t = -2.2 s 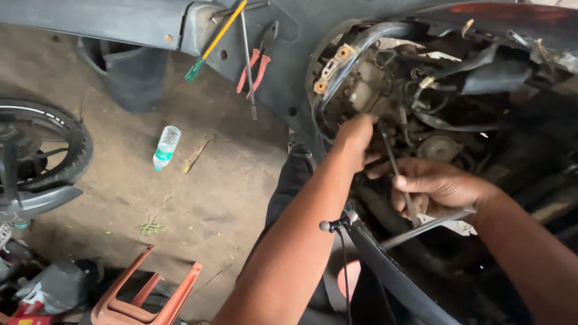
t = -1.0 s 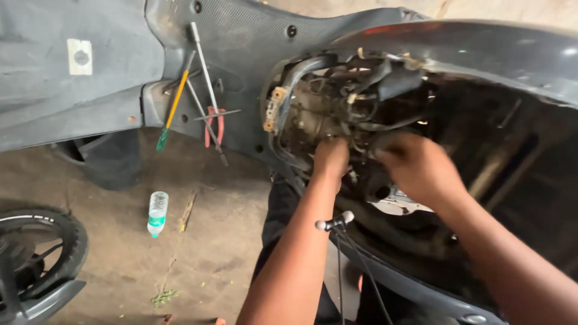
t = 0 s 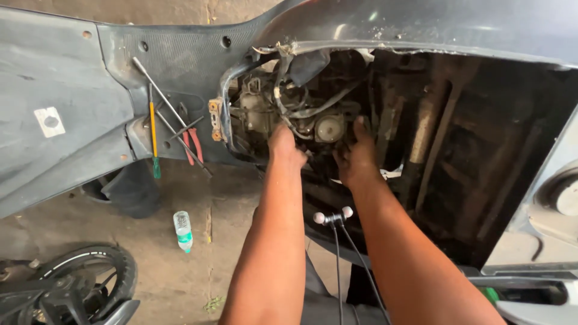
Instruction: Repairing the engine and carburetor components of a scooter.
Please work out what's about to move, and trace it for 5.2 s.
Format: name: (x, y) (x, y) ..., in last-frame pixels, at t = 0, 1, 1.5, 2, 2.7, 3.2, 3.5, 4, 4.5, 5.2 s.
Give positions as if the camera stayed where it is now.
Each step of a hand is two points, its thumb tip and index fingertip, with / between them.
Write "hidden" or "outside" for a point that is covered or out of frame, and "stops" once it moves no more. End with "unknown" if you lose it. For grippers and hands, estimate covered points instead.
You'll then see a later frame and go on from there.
carburetor with round cap and intake pipe: (327, 129) (322, 132) (318, 133) (315, 124) (339, 124) (356, 124) (373, 127) (383, 126) (372, 122) (349, 122)
left hand: (291, 117)/(300, 112) (259, 130)/(282, 131) (262, 123)/(267, 127) (260, 110)/(265, 115) (342, 104)/(347, 91) (345, 102)/(341, 96) (348, 101)/(355, 95) (363, 105)/(361, 93) (359, 122)/(347, 120) (344, 103)/(345, 118)
right hand: (360, 120)/(349, 124) (347, 113)/(322, 119) (332, 116)/(321, 123) (326, 120)/(320, 126) (319, 150)/(322, 145) (328, 132)/(337, 115) (337, 127)/(342, 119) (337, 137)/(348, 117) (361, 149)/(357, 138) (365, 152)/(364, 142)

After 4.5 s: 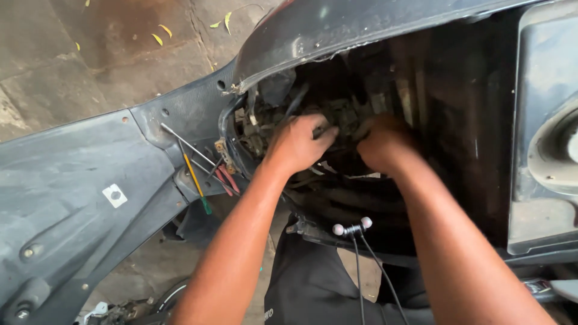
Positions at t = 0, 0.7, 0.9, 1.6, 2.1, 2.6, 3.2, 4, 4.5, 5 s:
carburetor with round cap and intake pipe: (342, 126) (330, 132) (331, 131) (345, 132) (338, 133) (315, 139) (318, 137) (314, 139) stops
short curved grey rubber hose: hidden hidden hidden hidden hidden hidden hidden (332, 147) (293, 187) (314, 173)
left hand: (332, 130)/(324, 129) (311, 117)/(320, 129) (313, 116)/(321, 128) (328, 126)/(325, 127) (328, 152)/(321, 127) (274, 141)/(266, 124) (263, 139)/(260, 141) (324, 171)/(329, 171) (316, 201)/(319, 182) (314, 195)/(315, 187)
right hand: (356, 149)/(353, 138) (361, 151)/(362, 140) (357, 151)/(355, 141) (345, 152)/(337, 143) (359, 133)/(351, 125) (375, 127)/(372, 128) (358, 119)/(351, 124) (333, 146)/(330, 134) (277, 214)/(268, 207) (298, 197)/(296, 185)

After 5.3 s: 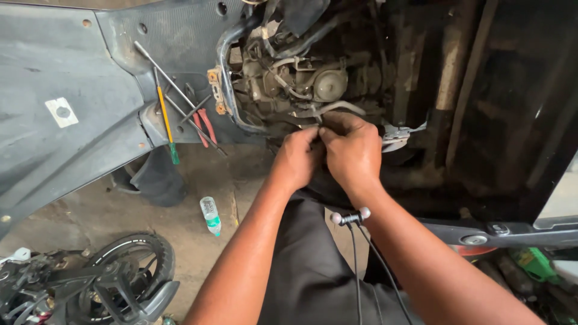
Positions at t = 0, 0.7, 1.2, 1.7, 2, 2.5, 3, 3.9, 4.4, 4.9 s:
short curved grey rubber hose: (331, 107) (347, 89) (346, 81) (354, 83) (385, 76) (387, 119) (401, 128) (427, 144) (425, 146) (437, 143)
left hand: (322, 146)/(324, 140) (343, 125)/(335, 120) (339, 127)/(339, 116) (337, 128)/(335, 115) (329, 123)/(324, 121) (324, 127)/(323, 121) (369, 122)/(356, 95) (361, 120)/(360, 93) (369, 116)/(353, 85) (254, 37)/(338, 37)
right hand: (325, 128)/(329, 115) (340, 104)/(343, 95) (352, 65)/(345, 71) (360, 62)/(350, 70) (385, 45)/(371, 54) (394, 102)/(394, 100) (380, 186)/(378, 174) (389, 182)/(385, 169) (387, 182)/(384, 170) (402, 183)/(396, 169)

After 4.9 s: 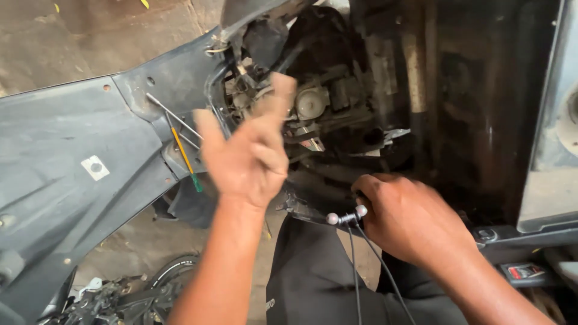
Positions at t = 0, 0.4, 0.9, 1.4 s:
short curved grey rubber hose: (384, 167) (380, 150) (157, 161) (168, 151)
left hand: (199, 107)/(278, 86) (378, 152)/(371, 117) (180, 159)/(180, 154) (201, 145)/(199, 148)
right hand: (365, 206)/(361, 191) (374, 180)/(377, 166) (345, 189)/(357, 166) (333, 170)/(347, 152)

